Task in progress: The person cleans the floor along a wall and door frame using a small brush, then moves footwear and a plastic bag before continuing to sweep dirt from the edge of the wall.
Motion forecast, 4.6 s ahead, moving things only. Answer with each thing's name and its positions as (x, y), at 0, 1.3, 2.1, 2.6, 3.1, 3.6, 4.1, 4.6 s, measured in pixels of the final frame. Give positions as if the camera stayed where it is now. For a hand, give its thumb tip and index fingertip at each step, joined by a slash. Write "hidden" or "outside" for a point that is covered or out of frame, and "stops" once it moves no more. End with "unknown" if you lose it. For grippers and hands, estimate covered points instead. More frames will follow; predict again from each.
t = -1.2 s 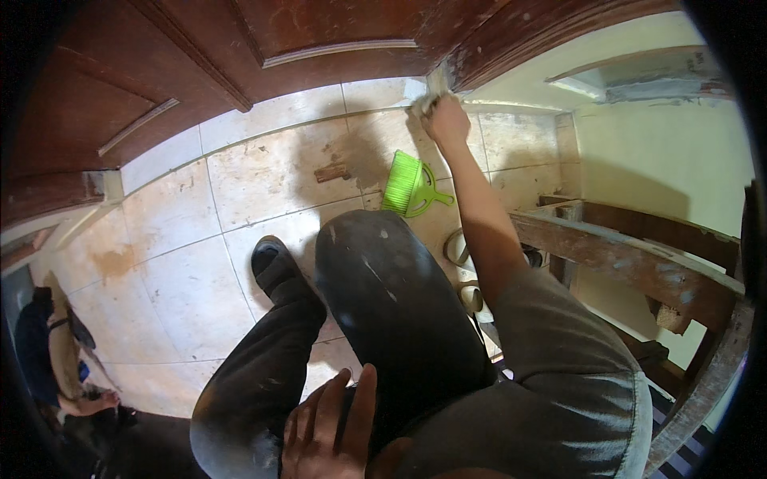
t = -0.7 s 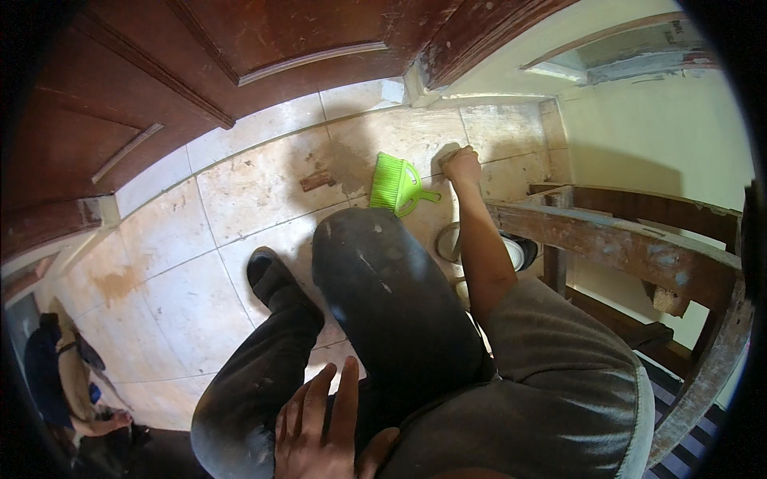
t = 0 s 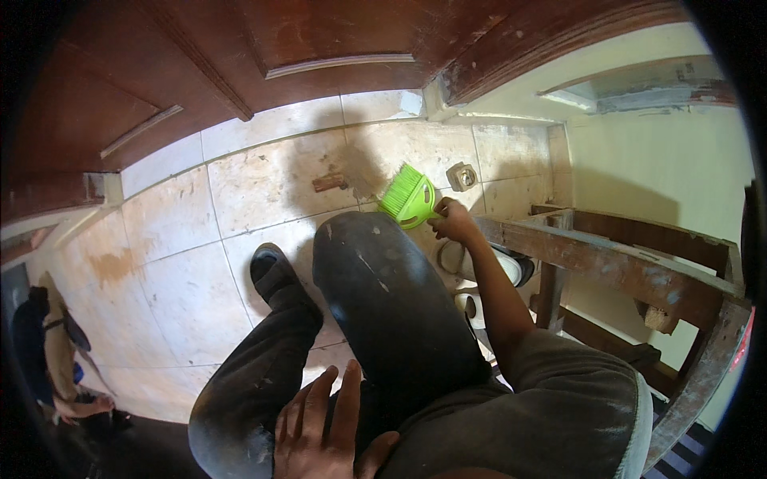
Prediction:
small green hand brush: (411, 198) (399, 112) (395, 94) (366, 106) (330, 137) (269, 116) (257, 128) (280, 151)
left hand: (383, 438)/(348, 368) (376, 437)/(337, 366) (385, 439)/(350, 367) (387, 446)/(352, 373) (390, 449)/(351, 380) (393, 455)/(364, 390) (390, 452)/(356, 387) (388, 455)/(356, 384)
right hand: (428, 221)/(434, 213) (424, 129)/(415, 118) (422, 106)/(420, 107) (381, 123)/(380, 121) (349, 144)/(350, 145) (288, 123)/(285, 122) (259, 154)/(259, 155) (307, 148)/(304, 148)

